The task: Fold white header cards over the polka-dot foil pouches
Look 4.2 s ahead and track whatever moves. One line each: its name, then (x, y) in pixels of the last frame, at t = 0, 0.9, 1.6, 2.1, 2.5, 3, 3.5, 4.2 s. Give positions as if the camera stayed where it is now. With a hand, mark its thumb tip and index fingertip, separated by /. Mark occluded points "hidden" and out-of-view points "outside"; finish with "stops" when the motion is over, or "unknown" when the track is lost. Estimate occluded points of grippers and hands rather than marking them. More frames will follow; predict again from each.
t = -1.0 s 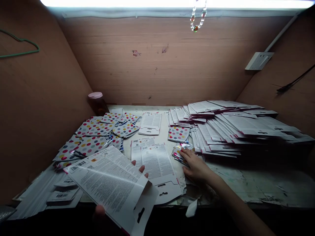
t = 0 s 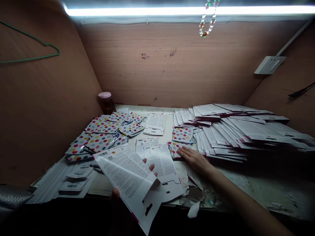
white printed card sleeve: (129, 182) (125, 174) (165, 187) (167, 178) (168, 179) (168, 178) (167, 179) (168, 170)
polka-dot foil pouch: (177, 150) (169, 183) hidden hidden hidden hidden hidden hidden
left hand: (112, 188)/(143, 162) (120, 179)/(139, 159) (158, 198)/(174, 178) (163, 187)/(154, 167) (175, 222)/(171, 186) unknown
right hand: (188, 156)/(178, 151) (181, 206)/(169, 188) (157, 195)/(150, 184) (183, 184)/(179, 180) (183, 188)/(181, 191) (182, 187)/(181, 190) (180, 187)/(180, 191) (178, 190)/(176, 187)

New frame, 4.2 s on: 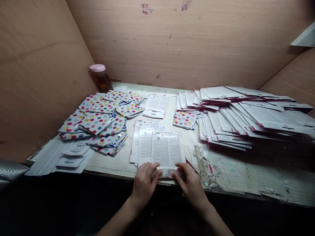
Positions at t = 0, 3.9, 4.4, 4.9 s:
polka-dot foil pouch: (185, 120) (175, 127) (159, 159) hidden
right hand: (175, 172)/(173, 169) (180, 132)/(170, 123) (157, 176)/(147, 164) (156, 188)/(159, 180)

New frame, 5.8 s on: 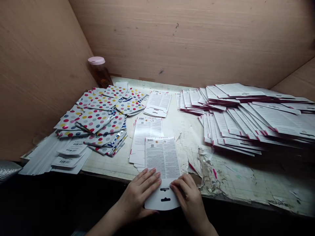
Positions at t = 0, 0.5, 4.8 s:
bunch of polka-dot foil pouches: (92, 121) (92, 121) (65, 138)
left hand: (159, 212)/(164, 180) (157, 214)/(162, 187) (64, 133)/(60, 126)
right hand: (175, 184)/(173, 187) (187, 224)/(181, 222) unknown

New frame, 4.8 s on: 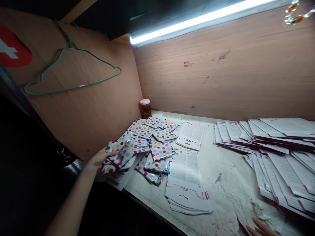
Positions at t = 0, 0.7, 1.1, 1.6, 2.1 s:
bunch of polka-dot foil pouches: (120, 155) (193, 187) (231, 170) (234, 174) (234, 174)
polka-dot foil pouch: hidden hidden hidden (162, 136) (140, 152)
left hand: (121, 152)/(119, 146) (185, 175)/(176, 158) (157, 162)/(144, 145) (153, 148)/(159, 137) (198, 177)/(186, 158)

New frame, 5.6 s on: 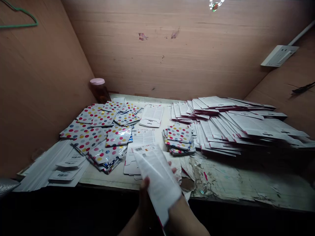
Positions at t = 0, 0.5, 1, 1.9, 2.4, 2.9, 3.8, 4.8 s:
white printed card sleeve: (157, 180) (165, 171) (165, 170) (164, 169) (164, 169) (163, 170) (161, 169) (158, 171)
left hand: (148, 176)/(166, 163) (166, 205)/(168, 188) (162, 204)/(167, 189) (159, 200)/(169, 193) (160, 200)/(169, 192) (160, 200)/(169, 191) (153, 199)/(159, 191) (152, 199)/(157, 192)

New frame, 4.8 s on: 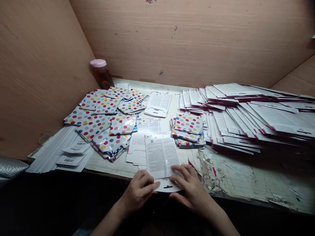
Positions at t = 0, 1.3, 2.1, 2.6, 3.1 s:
white printed card sleeve: (163, 162) (162, 162) (162, 158) (171, 161) (301, 117)
left hand: (155, 190)/(161, 183) (156, 192)/(162, 186) (151, 182)/(162, 174) unknown
right hand: (171, 190)/(171, 181) (176, 171)/(175, 174) (174, 176)/(170, 175) (185, 185)/(177, 170) outside/(293, 117)

